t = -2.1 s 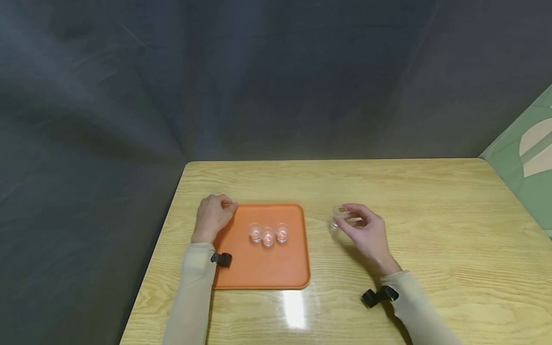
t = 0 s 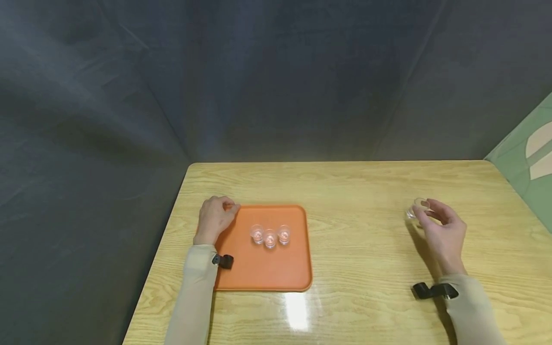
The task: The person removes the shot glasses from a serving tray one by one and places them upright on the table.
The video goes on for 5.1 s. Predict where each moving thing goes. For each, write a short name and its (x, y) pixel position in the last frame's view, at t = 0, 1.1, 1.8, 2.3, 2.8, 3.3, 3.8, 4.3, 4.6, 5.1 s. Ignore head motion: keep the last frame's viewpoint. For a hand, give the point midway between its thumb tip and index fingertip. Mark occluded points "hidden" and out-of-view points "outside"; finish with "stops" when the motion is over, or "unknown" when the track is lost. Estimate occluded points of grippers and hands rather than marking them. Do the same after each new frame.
right hand: (425, 203) (435, 201) (434, 198) (408, 194) (368, 198) (335, 209) (310, 223) (295, 232) (292, 233) (290, 234)

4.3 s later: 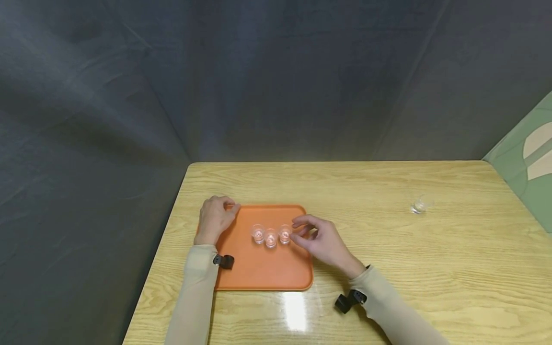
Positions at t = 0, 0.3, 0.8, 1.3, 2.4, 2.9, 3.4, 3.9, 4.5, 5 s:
clear shot glass: (285, 234) (285, 234) (285, 234) (284, 233) (286, 233) (288, 233) (291, 232) (298, 231) (305, 229) (315, 228)
right hand: (296, 232) (293, 233) (291, 234) (289, 236) (291, 236) (292, 235) (296, 231) (303, 228) (311, 227) (319, 226)

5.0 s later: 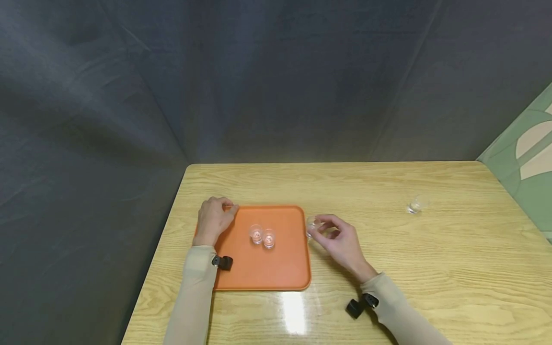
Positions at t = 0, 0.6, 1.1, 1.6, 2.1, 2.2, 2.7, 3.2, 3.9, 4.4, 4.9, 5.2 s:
clear shot glass: (313, 228) (326, 226) (337, 222) (350, 218) (367, 215) (371, 214) (389, 213) (410, 211) (430, 211) stops
right hand: (317, 226) (332, 222) (345, 219) (358, 215) (376, 212) (380, 211) (398, 209) (422, 207) (443, 207) (441, 210) (443, 209) (447, 203)

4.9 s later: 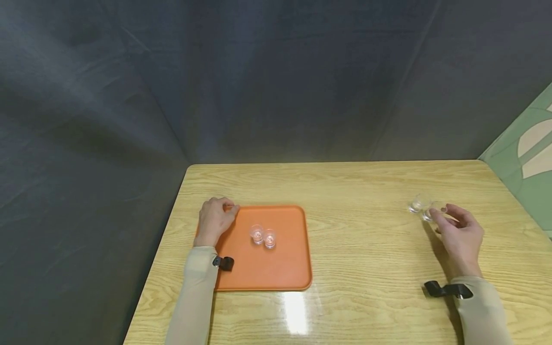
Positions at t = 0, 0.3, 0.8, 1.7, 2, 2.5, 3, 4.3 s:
right hand: (444, 208) (448, 203) (403, 204) (329, 223) (314, 229) (303, 234) (299, 236) (278, 238)

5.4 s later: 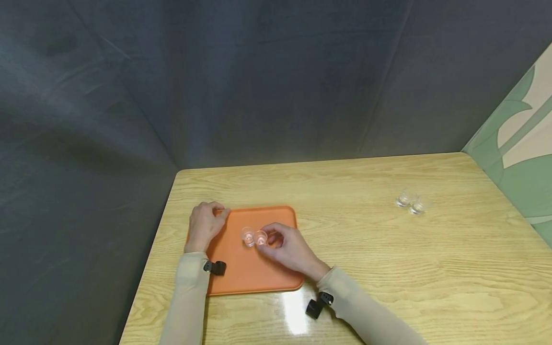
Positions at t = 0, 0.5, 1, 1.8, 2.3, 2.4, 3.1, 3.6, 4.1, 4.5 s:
clear shot glass: (261, 239) (263, 238) (267, 236) (284, 230) (292, 227) (295, 227) (312, 221) (329, 216) (348, 213) (362, 213)
right hand: (265, 241) (267, 241) (273, 236) (289, 227) (297, 224) (299, 223) (318, 218) (335, 212) (354, 210) (370, 209)

